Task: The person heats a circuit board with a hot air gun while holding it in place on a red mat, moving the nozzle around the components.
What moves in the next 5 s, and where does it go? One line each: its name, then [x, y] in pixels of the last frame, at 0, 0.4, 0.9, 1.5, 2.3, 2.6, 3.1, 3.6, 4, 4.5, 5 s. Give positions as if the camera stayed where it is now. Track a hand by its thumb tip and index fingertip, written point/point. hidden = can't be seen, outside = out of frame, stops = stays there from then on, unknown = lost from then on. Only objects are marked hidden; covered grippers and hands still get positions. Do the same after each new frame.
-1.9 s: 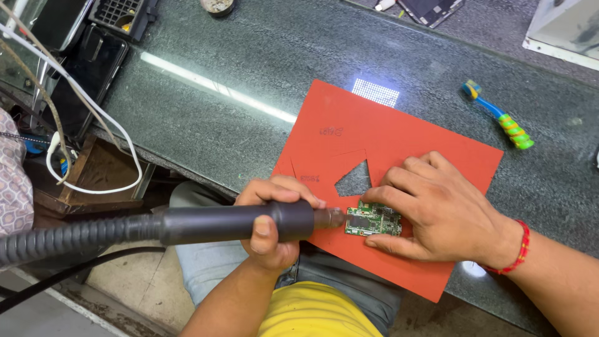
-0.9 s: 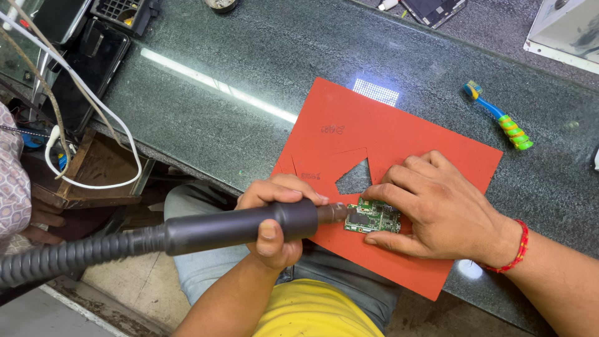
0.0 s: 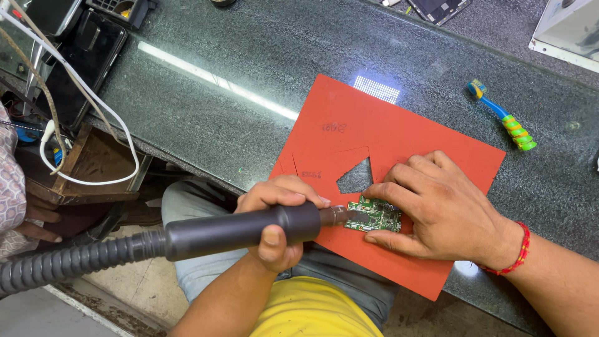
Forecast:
black hot air gun: [251, 229] [255, 231] [253, 227] [265, 223] [352, 189] [291, 177] [288, 178] [271, 164] [283, 176] [282, 177] [277, 174]
small green circuit board: [373, 215] [374, 213] [374, 213] [369, 213] [369, 213] [369, 213] [368, 207] [376, 201] [379, 199] [377, 201] [364, 185]
left hand: [274, 232]/[297, 198] [286, 230]/[302, 198] [282, 228]/[302, 195] [301, 230]/[304, 205] [374, 250]/[390, 220] [314, 200]/[332, 209] [321, 193]/[323, 202] [295, 181]/[310, 190] [315, 195]/[315, 210] [315, 195]/[318, 208] [308, 188]/[313, 193]
right hand: [369, 242]/[368, 197] [370, 236]/[371, 196] [370, 236]/[371, 196] [347, 250]/[355, 195] [347, 242]/[335, 176] [384, 268]/[435, 228] [360, 243]/[388, 211] [363, 231]/[395, 209] [365, 230]/[399, 208] [364, 234]/[399, 210] [359, 228]/[373, 183]

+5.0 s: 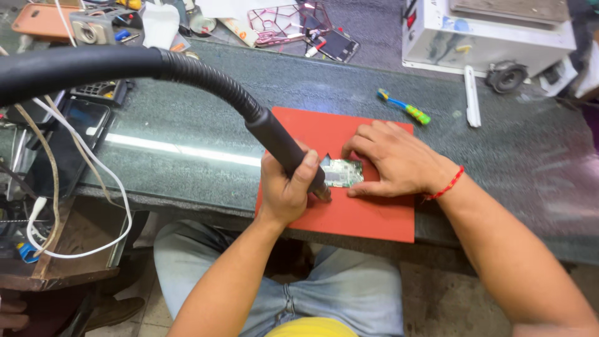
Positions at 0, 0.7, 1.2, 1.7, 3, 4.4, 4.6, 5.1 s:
black hot air gun: [288, 154] [270, 167] [273, 171] [282, 181] [279, 183] [261, 176] [257, 186] [266, 192]
small green circuit board: [343, 173] [348, 193] [343, 189] [344, 190] [345, 191] [342, 190] [344, 192] [347, 198]
left hand: [313, 155]/[315, 164] [300, 165]/[303, 161] [303, 164]/[303, 159] [316, 171]/[312, 165] [311, 175]/[309, 169] [290, 167]/[295, 160] [287, 177]/[294, 166] [297, 189]/[303, 180]
right hand: [351, 195]/[350, 159] [358, 203]/[347, 173] [353, 197]/[343, 168] [348, 201]/[338, 169] [351, 200]/[339, 170] [345, 199]/[337, 169] [348, 199]/[337, 171] [353, 206]/[337, 177]

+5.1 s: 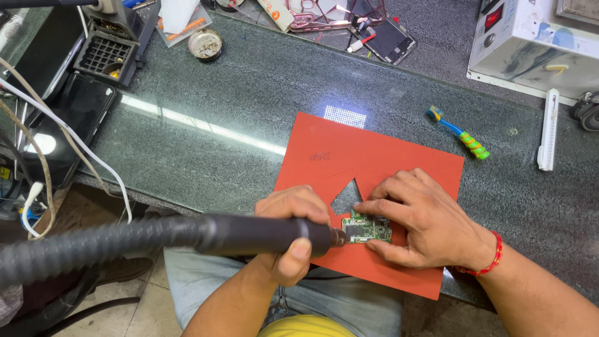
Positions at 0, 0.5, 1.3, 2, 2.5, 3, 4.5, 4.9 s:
black hot air gun: [271, 235] [287, 218] [278, 211] [290, 209] [281, 212] [279, 205] [285, 217] [288, 226]
small green circuit board: [367, 228] [365, 222] [365, 220] [366, 221] [366, 220] [366, 218] [368, 211] [369, 223]
left hand: [309, 243]/[318, 220] [327, 214]/[324, 197] [313, 215]/[319, 196] [326, 211]/[327, 193] [318, 211]/[322, 194] [314, 206]/[319, 189] [322, 215]/[323, 193] [327, 231]/[327, 207]
right hand: [373, 247]/[360, 211] [372, 242]/[360, 206] [370, 240]/[362, 205] [369, 243]/[362, 206] [369, 243]/[363, 206] [369, 240]/[364, 203] [370, 232]/[368, 197] [373, 246]/[367, 208]

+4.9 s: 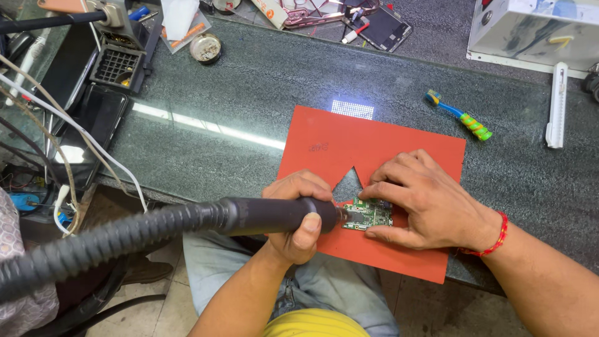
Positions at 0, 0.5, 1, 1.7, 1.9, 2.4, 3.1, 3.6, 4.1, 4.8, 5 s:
black hot air gun: [283, 215] [279, 216] [269, 209] [277, 217] [282, 227] [279, 228] [268, 219] [278, 222] [277, 228] [280, 211] [284, 220]
left hand: [318, 219]/[321, 197] [319, 213]/[320, 192] [306, 206]/[315, 185] [316, 214]/[322, 190] [321, 225]/[326, 201] [321, 223]/[323, 202] [307, 207]/[315, 187] [318, 212]/[320, 197] [316, 217]/[320, 198] [317, 201]/[320, 182] [325, 210]/[325, 191]
right hand: [373, 236]/[365, 198] [371, 226]/[362, 192] [369, 230]/[362, 193] [369, 229]/[363, 192] [369, 228]/[362, 192] [370, 227]/[363, 193] [371, 230]/[364, 193] [373, 227]/[365, 192] [371, 223]/[369, 188] [375, 234]/[363, 198] [373, 233]/[362, 197]

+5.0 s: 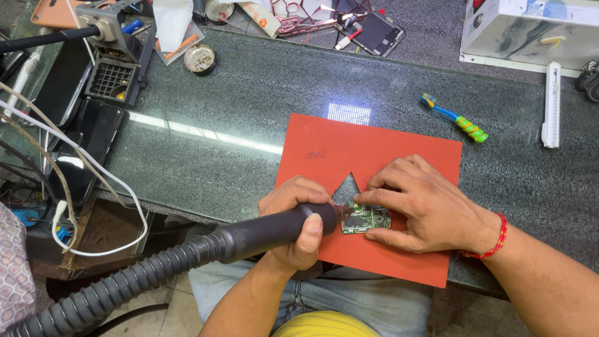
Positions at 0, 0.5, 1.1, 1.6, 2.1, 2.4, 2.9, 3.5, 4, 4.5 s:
black hot air gun: [281, 229] [286, 237] [295, 245] [285, 244] [295, 256] [282, 252] [282, 260] [283, 274] [278, 268] [274, 248]
left hand: [322, 219]/[322, 199] [325, 231]/[328, 212] [339, 242]/[337, 215] [330, 230]/[325, 203] [337, 253]/[337, 220] [326, 247]/[325, 219] [327, 244]/[321, 212] [331, 270]/[329, 232] [321, 262]/[321, 227] [316, 230]/[314, 203]
right hand: [371, 239]/[360, 203] [371, 229]/[363, 194] [371, 230]/[361, 194] [370, 229]/[361, 194] [369, 231]/[359, 197] [369, 231]/[361, 195] [368, 229]/[360, 195] stops

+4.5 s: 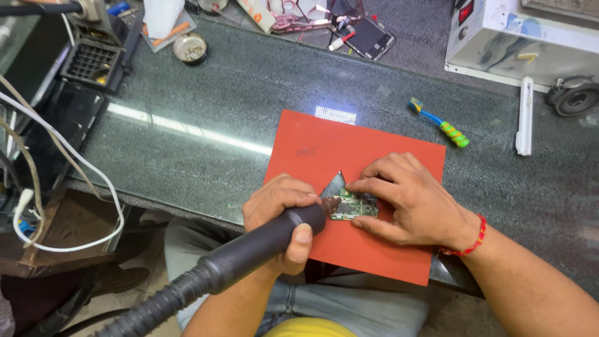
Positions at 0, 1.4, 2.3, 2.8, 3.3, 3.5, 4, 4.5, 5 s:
black hot air gun: [269, 242] [282, 243] [269, 226] [311, 118] [300, 123] [303, 123] [307, 150] [308, 141] [311, 133]
small green circuit board: [355, 206] [354, 205] [373, 195] [381, 163] [385, 169] [385, 161] [382, 155] [381, 162] [377, 164]
left hand: [312, 225]/[309, 198] [323, 231]/[316, 204] [305, 218]/[310, 198] [350, 119]/[350, 127] [344, 130]/[344, 125] [348, 135]/[350, 130] [357, 154]/[352, 134] [355, 153]/[351, 140] [355, 149]/[350, 137]
right hand: [359, 224]/[352, 190] [357, 224]/[349, 189] [373, 211]/[373, 178] [379, 180]/[384, 149] [383, 185]/[386, 152] [380, 179]/[383, 144] [382, 175]/[380, 138] [378, 180]/[374, 145] [377, 183]/[374, 148]

